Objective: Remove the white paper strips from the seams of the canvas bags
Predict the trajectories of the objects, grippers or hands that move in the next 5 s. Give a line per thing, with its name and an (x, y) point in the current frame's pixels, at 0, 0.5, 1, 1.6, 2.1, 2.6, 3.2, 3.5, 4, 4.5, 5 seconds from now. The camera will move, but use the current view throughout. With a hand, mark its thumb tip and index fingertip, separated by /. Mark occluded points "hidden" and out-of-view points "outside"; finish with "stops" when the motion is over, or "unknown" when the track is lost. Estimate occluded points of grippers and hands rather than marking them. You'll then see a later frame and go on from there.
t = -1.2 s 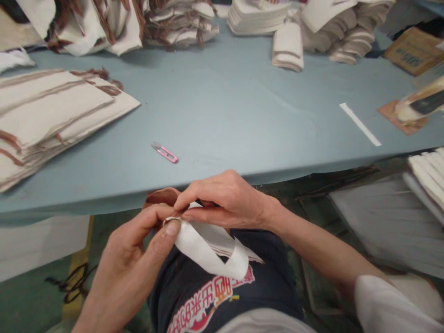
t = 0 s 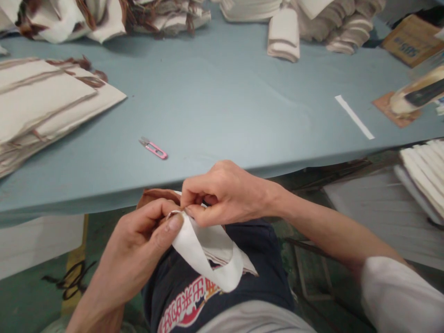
cream canvas bag with brown lining: (207, 237) (207, 242) (205, 250) (203, 237) (176, 235) (190, 224) (184, 245) (183, 245) (179, 238) (176, 221) (178, 215)
white paper strip: (207, 266) (191, 279) (183, 285) (203, 267) (207, 265) (215, 269) (215, 276) (203, 280) (200, 278) (212, 279) (226, 263)
left hand: (186, 213)/(177, 234) (185, 211)/(173, 232) (183, 216)/(162, 235) (180, 215)/(178, 229) (168, 213)/(177, 240) (179, 229)/(179, 252) (183, 227)/(172, 254) (178, 229)/(168, 248) (179, 223)/(163, 251) (177, 230)/(173, 260) (203, 229)/(200, 256)
right hand: (192, 208)/(193, 215) (188, 217)/(185, 216) (184, 219)/(186, 222) (181, 220)/(175, 205) (195, 222)/(195, 224) (198, 229)/(196, 229) (171, 236)/(209, 230) (175, 231)/(203, 234) (182, 228)/(188, 235) (203, 229)/(205, 238) (214, 237)/(214, 237)

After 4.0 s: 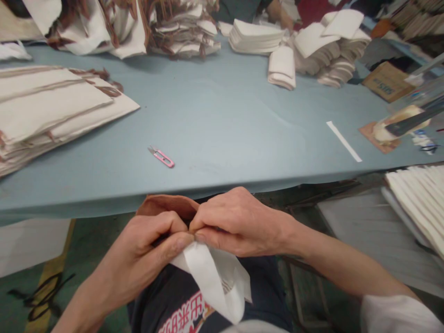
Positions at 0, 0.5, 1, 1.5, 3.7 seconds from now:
cream canvas bag with brown lining: (191, 245) (188, 228) (189, 222) (211, 229) (210, 229)
white paper strip: (212, 287) (222, 288) (236, 272) (270, 276) (243, 238)
left hand: (192, 230)/(173, 258) (189, 236)/(184, 267) (213, 237)/(208, 265) (249, 244)/(233, 258) unknown
right hand: (195, 234)/(197, 243) (213, 237)/(214, 247) (227, 245)/(223, 246) (260, 247)/(273, 251) (234, 207)/(240, 217)

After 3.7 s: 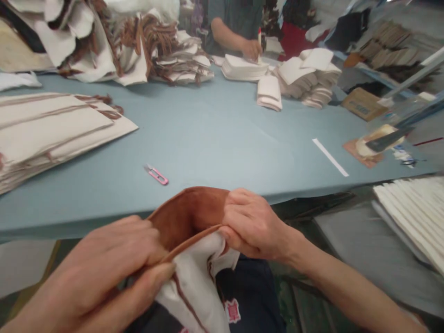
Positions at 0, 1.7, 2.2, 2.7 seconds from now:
cream canvas bag with brown lining: (196, 252) (188, 267) (179, 283) (181, 289)
white paper strip: (228, 261) (157, 287) (148, 304) (149, 301)
right hand: (218, 229)/(227, 237) (207, 223)/(213, 226) (152, 260)/(168, 257) (160, 253)/(175, 255)

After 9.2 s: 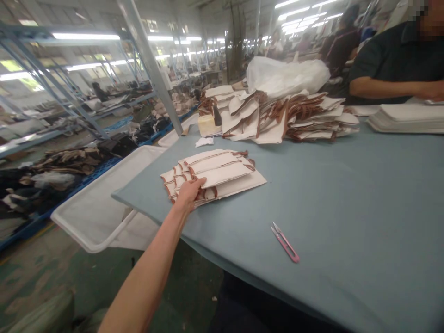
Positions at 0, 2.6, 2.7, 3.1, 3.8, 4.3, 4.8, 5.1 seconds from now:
cream canvas bag with brown lining: (221, 173) hidden hidden hidden outside outside outside outside

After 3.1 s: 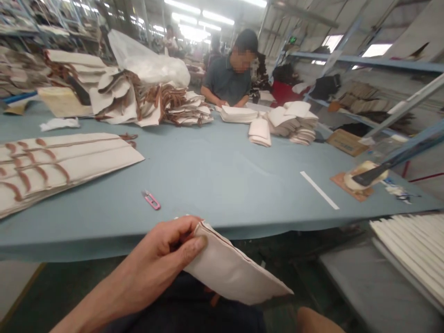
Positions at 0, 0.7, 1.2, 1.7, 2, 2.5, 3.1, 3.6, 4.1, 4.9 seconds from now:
cream canvas bag with brown lining: (229, 268) (183, 261) (156, 258) (175, 271) (178, 276) (184, 279) (169, 258) (164, 252) (163, 251) (165, 248)
left hand: (211, 236)/(206, 260) (174, 268)/(179, 269) (164, 260)/(163, 277) (171, 264)/(177, 277) (172, 271)/(178, 280) (174, 275)/(175, 285) (166, 257)/(167, 263) (167, 255)/(169, 265) (166, 250)/(169, 262) (165, 250)/(164, 261)

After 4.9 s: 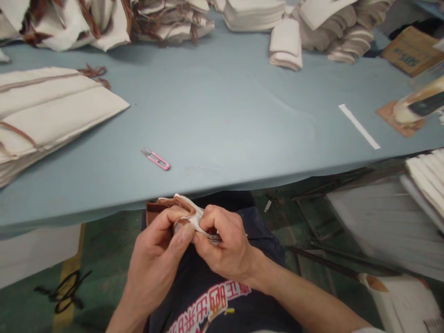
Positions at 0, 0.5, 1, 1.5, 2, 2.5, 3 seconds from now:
cream canvas bag with brown lining: (189, 217) (188, 256) (189, 281) (202, 282) (206, 269) (203, 281) (187, 263)
left hand: (191, 222)/(192, 230) (168, 230)/(172, 246) (164, 250)/(165, 272) (188, 251)/(174, 278) (187, 241)/(171, 271) (186, 252)/(165, 286) (171, 242)/(158, 275)
right hand: (190, 232)/(203, 242) (171, 233)/(165, 212) (162, 236)/(165, 242) (191, 239)/(194, 243) (187, 231)/(195, 239) (188, 261)/(191, 255) (170, 263)/(168, 240)

